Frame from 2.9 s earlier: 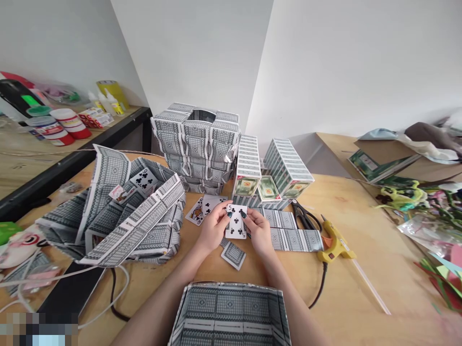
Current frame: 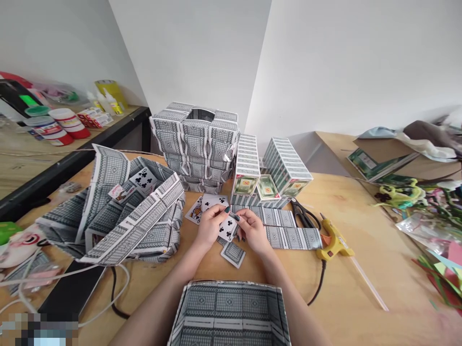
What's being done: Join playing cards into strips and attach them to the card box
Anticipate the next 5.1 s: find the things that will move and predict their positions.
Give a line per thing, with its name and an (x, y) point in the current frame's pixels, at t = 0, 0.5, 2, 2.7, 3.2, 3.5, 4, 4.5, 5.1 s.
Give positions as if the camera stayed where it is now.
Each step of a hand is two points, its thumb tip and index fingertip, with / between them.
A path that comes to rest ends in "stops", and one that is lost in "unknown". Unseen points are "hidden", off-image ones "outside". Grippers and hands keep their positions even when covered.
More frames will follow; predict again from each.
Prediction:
pair of black clubs playing cards: (229, 226) (233, 227) (236, 218) (237, 214) (232, 212) (234, 216) (229, 215) (230, 214) (231, 219)
left hand: (229, 212)/(229, 217) (229, 218)/(231, 221) (228, 219)/(236, 213) (225, 218)/(233, 207) (231, 212)/(228, 210) (233, 217)/(233, 217) (229, 212)/(226, 202) (224, 210)/(227, 215) (222, 214)/(229, 217)
right hand: (236, 217)/(237, 220) (234, 219)/(233, 223) (245, 215)/(242, 213) (248, 213)/(245, 213) (242, 214)/(244, 219) (244, 214)/(243, 203) (240, 216)/(242, 220) (237, 220)/(239, 209) (240, 216)/(239, 215)

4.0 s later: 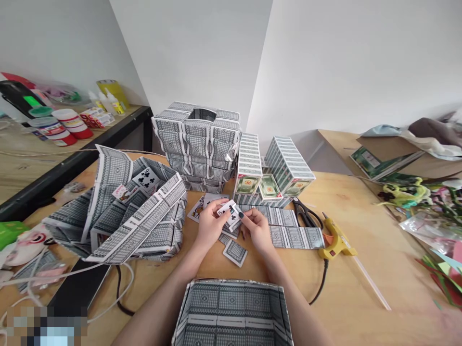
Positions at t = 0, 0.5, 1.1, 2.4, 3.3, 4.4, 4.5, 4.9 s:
pair of black clubs playing cards: (231, 214) (232, 213) (233, 218) (233, 224) stops
left hand: (231, 211)/(228, 201) (226, 209)/(229, 214) (224, 213)/(231, 216) (226, 217)/(232, 218) (231, 217)/(233, 210) (233, 214)/(234, 214) (232, 213)/(234, 215) (231, 213)/(232, 219)
right hand: (242, 215)/(244, 219) (239, 219)/(241, 208) (242, 215)/(241, 214) (239, 218)/(242, 216) (239, 217)/(240, 221) (235, 219)/(231, 221) stops

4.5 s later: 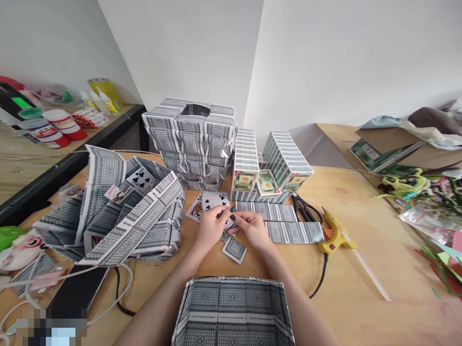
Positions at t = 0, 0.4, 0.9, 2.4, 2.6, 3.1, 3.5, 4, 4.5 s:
pair of black clubs playing cards: (230, 220) (230, 222) (230, 221) (236, 213) (235, 213) (234, 213) (236, 212) (238, 212) (233, 213)
right hand: (233, 217)/(228, 218) (233, 218)/(228, 221) (232, 218)/(229, 221) (242, 213)/(237, 210) (242, 213)/(237, 210) (243, 212)/(238, 209) (243, 211)/(239, 208) (242, 212)/(241, 207) (241, 215)/(236, 207)

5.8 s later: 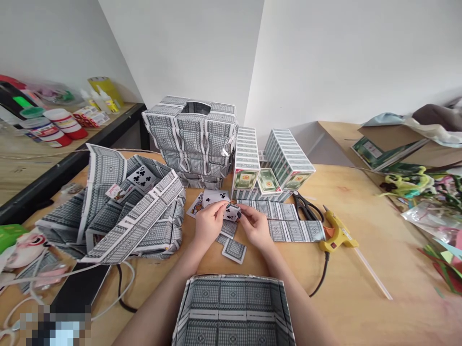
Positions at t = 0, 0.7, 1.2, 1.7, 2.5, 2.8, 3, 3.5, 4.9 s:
right hand: (240, 217)/(235, 208) (244, 209)/(242, 209) (248, 208)/(244, 209) (247, 209)/(243, 210) (242, 210)/(242, 210) (246, 207)/(246, 207) (242, 209)/(244, 206) (243, 209)/(238, 211) (240, 215)/(238, 214)

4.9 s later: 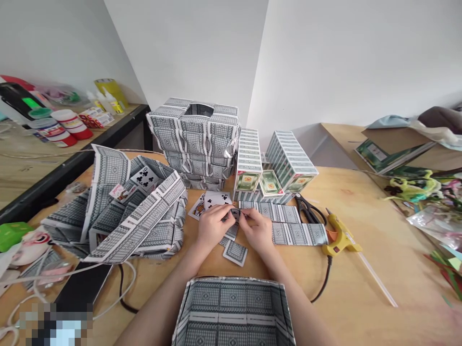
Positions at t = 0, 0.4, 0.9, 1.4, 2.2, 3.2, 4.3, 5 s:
left hand: (229, 213)/(236, 208) (229, 213)/(235, 207) (229, 214)/(235, 208) (227, 213)/(233, 206) (229, 211)/(230, 201) (227, 210)/(233, 198) (227, 213)/(235, 205) (228, 211)/(232, 206)
right hand: (242, 216)/(239, 215) (243, 217)/(240, 213) (242, 216)/(240, 213) (245, 218)/(240, 211) (245, 209)/(246, 206) (244, 209)/(244, 211) stops

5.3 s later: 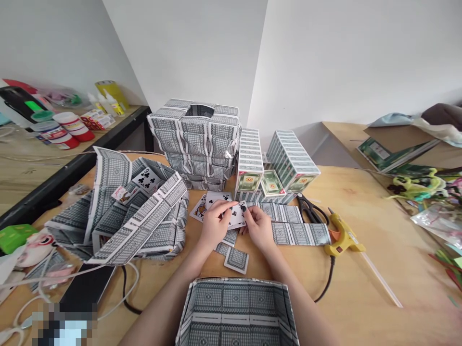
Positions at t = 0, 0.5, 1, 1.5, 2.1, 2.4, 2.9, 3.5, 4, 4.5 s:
pair of black clubs playing cards: (237, 216) (238, 218) (238, 218) (238, 216) (238, 214) (238, 214) (237, 212) (237, 215) (239, 218) (242, 206)
left hand: (230, 210)/(238, 205) (233, 212)/(239, 203) (234, 211)/(236, 204) (233, 213)/(237, 210) (229, 213)/(237, 208) (228, 213)/(236, 207) (229, 211)/(232, 199) (226, 209)/(232, 203) (229, 210)/(234, 203) (221, 207)/(219, 202)
right hand: (245, 210)/(245, 217) (246, 210)/(243, 208) (248, 212)/(245, 213) (245, 214)/(242, 210) (243, 217)/(240, 212) (245, 217)/(240, 211) (246, 212)/(245, 207) (245, 210)/(240, 213) (245, 211)/(239, 209) (256, 204)/(244, 205)

